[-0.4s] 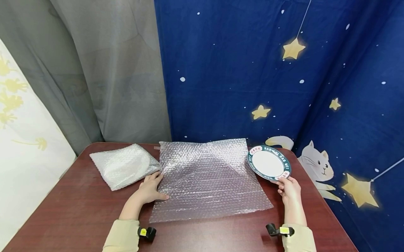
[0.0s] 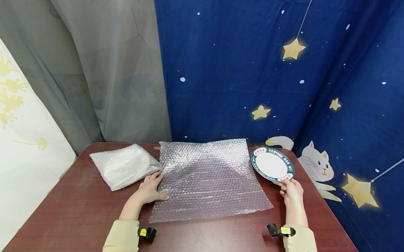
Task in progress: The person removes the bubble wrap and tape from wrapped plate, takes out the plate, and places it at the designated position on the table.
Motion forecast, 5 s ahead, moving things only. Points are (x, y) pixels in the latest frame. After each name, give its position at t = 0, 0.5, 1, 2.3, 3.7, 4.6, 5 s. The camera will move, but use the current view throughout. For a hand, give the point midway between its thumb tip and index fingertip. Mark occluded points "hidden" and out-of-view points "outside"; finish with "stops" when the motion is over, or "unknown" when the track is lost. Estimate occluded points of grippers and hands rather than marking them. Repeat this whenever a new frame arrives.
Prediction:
right hand: (279, 179) (282, 181) (283, 183) (286, 186) (276, 186) (265, 181) (251, 173)

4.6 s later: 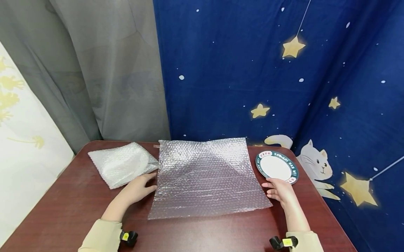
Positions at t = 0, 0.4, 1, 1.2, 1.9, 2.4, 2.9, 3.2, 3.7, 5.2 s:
left hand: (152, 180) (146, 179) (131, 173) (126, 173) (108, 174) (100, 175) (92, 172) (88, 171) (88, 172) (96, 173)
right hand: (265, 180) (251, 172) (221, 169) (212, 170) (185, 172) (173, 169) (164, 168) (161, 167) (155, 165) (148, 167)

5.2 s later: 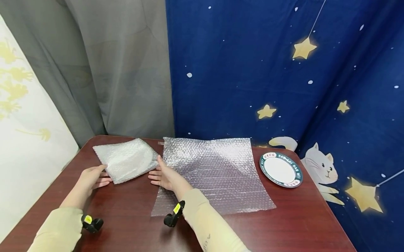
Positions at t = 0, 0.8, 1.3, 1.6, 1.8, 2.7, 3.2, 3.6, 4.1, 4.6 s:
left hand: (101, 168) (103, 169) (106, 172) (106, 173) (107, 174) (102, 175) (101, 174) (102, 175) (108, 174) (114, 175)
right hand: (152, 164) (149, 163) (146, 163) (145, 164) (144, 164) (141, 163) (141, 163) (143, 164) (147, 165) (152, 167)

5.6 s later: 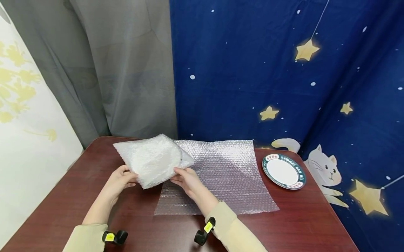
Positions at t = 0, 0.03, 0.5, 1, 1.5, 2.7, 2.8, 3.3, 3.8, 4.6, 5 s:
bubble-wrapped white plate: (153, 160) (154, 160) (164, 160) (175, 160) (186, 164) (207, 169) (208, 169) (211, 169) stops
left hand: (133, 173) (133, 173) (143, 172) (154, 173) (165, 175) (187, 181) (189, 181) (192, 179) stops
right hand: (170, 170) (170, 170) (179, 170) (190, 172) (200, 176) (221, 182) (222, 182) (225, 183) (226, 185) (225, 185) (228, 184)

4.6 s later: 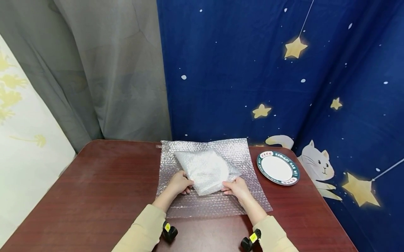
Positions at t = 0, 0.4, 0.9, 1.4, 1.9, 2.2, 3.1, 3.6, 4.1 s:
right hand: (220, 183) (224, 183) (232, 176) (232, 172) (228, 166) (224, 164) (218, 166) stops

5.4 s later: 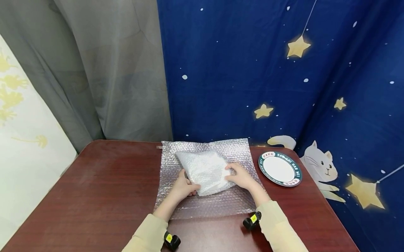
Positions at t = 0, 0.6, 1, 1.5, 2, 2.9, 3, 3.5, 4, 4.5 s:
left hand: (188, 178) (194, 181) (192, 179) (189, 178) (187, 177) (189, 185) (188, 184) (182, 180) (179, 170) (175, 173)
right hand: (222, 174) (225, 174) (226, 178) (230, 180) (231, 176) (232, 174) (232, 173) stops

